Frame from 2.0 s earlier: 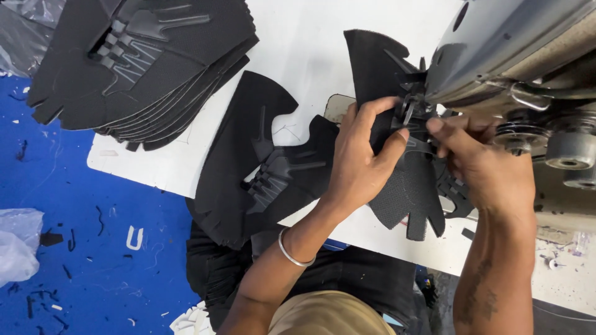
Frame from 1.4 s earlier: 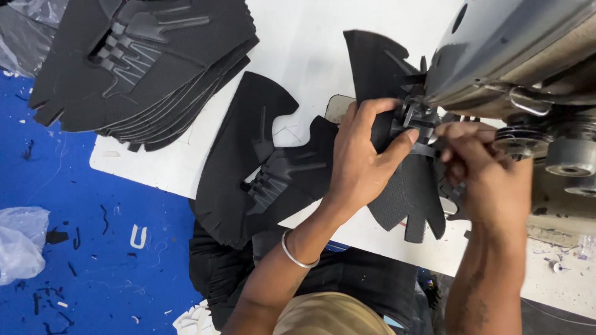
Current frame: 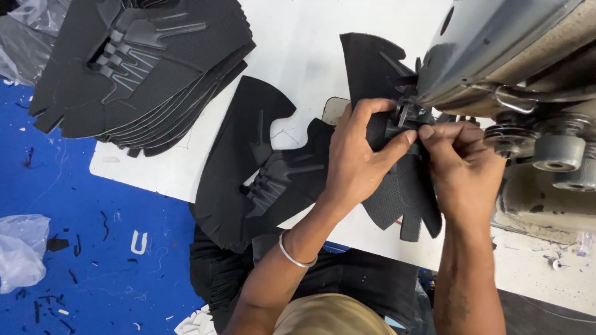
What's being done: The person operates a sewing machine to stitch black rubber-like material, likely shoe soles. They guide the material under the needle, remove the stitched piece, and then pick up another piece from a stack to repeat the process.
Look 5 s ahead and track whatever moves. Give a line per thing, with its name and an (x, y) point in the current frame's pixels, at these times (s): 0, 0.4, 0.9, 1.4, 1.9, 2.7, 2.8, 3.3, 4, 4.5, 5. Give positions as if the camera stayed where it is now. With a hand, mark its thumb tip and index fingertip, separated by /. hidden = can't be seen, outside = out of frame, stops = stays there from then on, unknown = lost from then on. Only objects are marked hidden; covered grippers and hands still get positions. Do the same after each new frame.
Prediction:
black shoe upper: (399, 138) (399, 138) (401, 137) (381, 132) (386, 118) (406, 144) (409, 146) (403, 138) (391, 129) (397, 133) (395, 137)
left hand: (412, 134)/(389, 106) (411, 136)/(388, 107) (397, 139)/(389, 105) (379, 115)/(404, 88) (393, 104)/(417, 87) (386, 129)/(384, 103) (389, 127)/(385, 101) (385, 128)/(387, 114) (396, 139)/(383, 131) (390, 141)/(387, 115) (392, 144)/(385, 112)
right hand: (430, 126)/(430, 136) (442, 132)/(461, 116) (429, 139)/(433, 123) (389, 142)/(419, 115) (394, 125)/(430, 107) (446, 192)/(510, 144) (450, 183)/(490, 145) (481, 175)/(511, 153) (428, 146)/(426, 124) (427, 164)/(429, 139) (419, 139)/(433, 132)

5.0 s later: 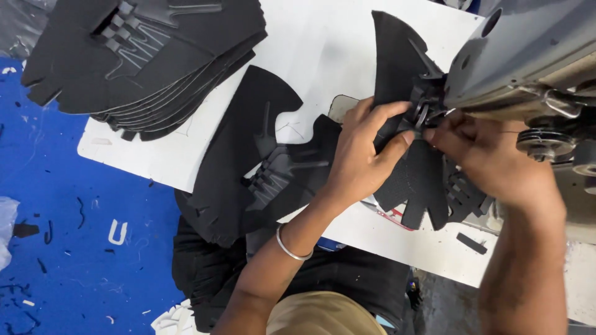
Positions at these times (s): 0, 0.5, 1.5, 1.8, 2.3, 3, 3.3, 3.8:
left hand: (410, 137)/(406, 104) (416, 134)/(412, 104) (422, 132)/(416, 103) (421, 133)/(416, 103) (424, 130)/(408, 99) (424, 130)/(408, 96) stops
right hand: (435, 134)/(449, 127) (434, 127)/(433, 130) (450, 128)/(451, 133) (446, 129)/(454, 132) (441, 130)/(439, 134) (443, 134)/(436, 141) (453, 134)/(452, 139) (439, 135)/(443, 134)

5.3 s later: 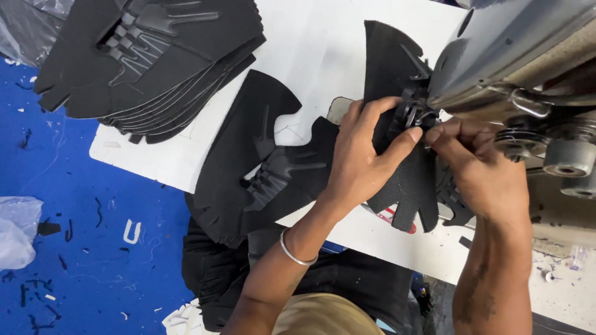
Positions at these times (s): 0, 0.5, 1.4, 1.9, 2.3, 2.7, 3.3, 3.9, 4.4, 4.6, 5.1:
black shoe upper: (405, 128) (407, 128) (383, 130) (386, 121) (383, 130) (410, 144) (410, 139) (403, 112) (396, 119) (406, 114) (413, 108)
left hand: (418, 134)/(399, 100) (418, 138)/(396, 102) (388, 114)/(409, 96) (392, 106)/(430, 87) (390, 112)/(403, 92) (392, 123)/(390, 97) (390, 120)/(398, 107) (409, 145)/(407, 126) (398, 135)/(391, 113) (392, 121)/(394, 95) (395, 106)/(420, 84)
right hand: (438, 135)/(433, 139) (444, 135)/(457, 108) (400, 137)/(429, 108) (402, 126)/(430, 104) (433, 172)/(493, 159) (445, 182)/(480, 144) (437, 180)/(463, 148) (481, 144)/(508, 123) (451, 155)/(465, 129) (424, 175)/(438, 157) (411, 160)/(424, 143)

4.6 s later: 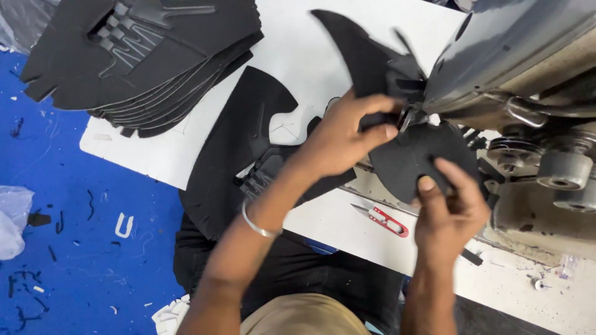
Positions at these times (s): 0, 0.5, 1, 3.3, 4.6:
black shoe upper: (405, 121) (413, 115) (383, 96) stops
black shoe upper: (253, 160) (253, 160) (271, 165) (286, 186) (274, 184)
slotted black rubber overlay: hidden hidden hidden (442, 221) (282, 177)
left hand: (391, 127)/(394, 101) (395, 112)/(420, 91) (241, 167)/(203, 140) (259, 172)/(252, 159) (260, 175)/(255, 166)
right hand: (421, 183)/(436, 165) (409, 167)/(423, 151) (489, 178)/(494, 170) (450, 232)/(451, 219) (291, 161)/(288, 157)

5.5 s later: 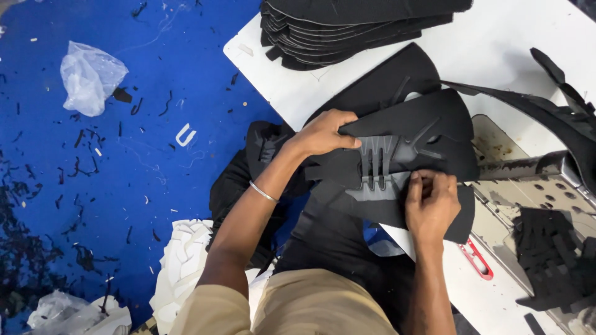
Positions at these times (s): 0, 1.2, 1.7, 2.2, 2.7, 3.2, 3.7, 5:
black shoe upper: (396, 163) (476, 248) (529, 282) (507, 269) (506, 262) (519, 247) (532, 222) (488, 161)
slotted black rubber overlay: (377, 160) (424, 265) (475, 290) (474, 292) (472, 283) (457, 263) (470, 235) (512, 161)
left hand: (358, 144)/(355, 131) (409, 243)/(406, 220) (474, 271)/(473, 250) (473, 271)/(466, 252) (467, 269)/(467, 241) (476, 250)/(498, 203) (492, 227)/(506, 218) (542, 147)/(550, 138)
right hand: (415, 174)/(420, 177) (462, 276)/(482, 251) (482, 304)/(524, 284) (485, 306)/(525, 281) (483, 295)/(522, 272) (464, 270)/(507, 247) (479, 248)/(532, 229) (539, 173)/(584, 163)

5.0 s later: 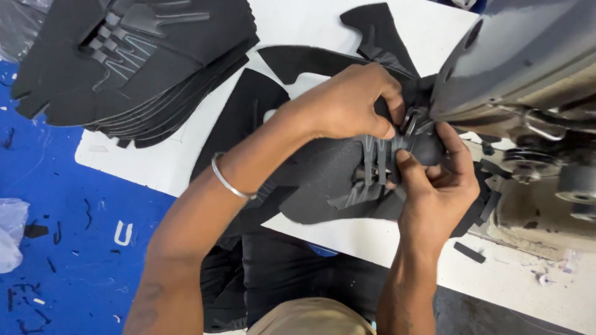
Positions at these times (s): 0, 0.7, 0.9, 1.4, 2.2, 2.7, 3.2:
black shoe upper: (359, 166) (384, 138) (382, 134) (379, 133) (375, 134) (371, 133) (362, 165)
slotted black rubber overlay: (377, 156) (398, 141) (395, 139) (387, 140) (386, 140) (381, 145) (381, 160)
left hand: (390, 137)/(394, 123) (399, 180)/(410, 164) (407, 184)/(410, 164) (403, 175)/(416, 159) (401, 175)/(410, 165) (388, 185)/(409, 166) (405, 155)/(398, 126)
right hand: (403, 157)/(435, 128) (409, 180)/(406, 179) (414, 178)/(408, 169) (432, 164)/(442, 142) (428, 166)/(440, 143) (416, 167)/(440, 143) (408, 161)/(433, 140)

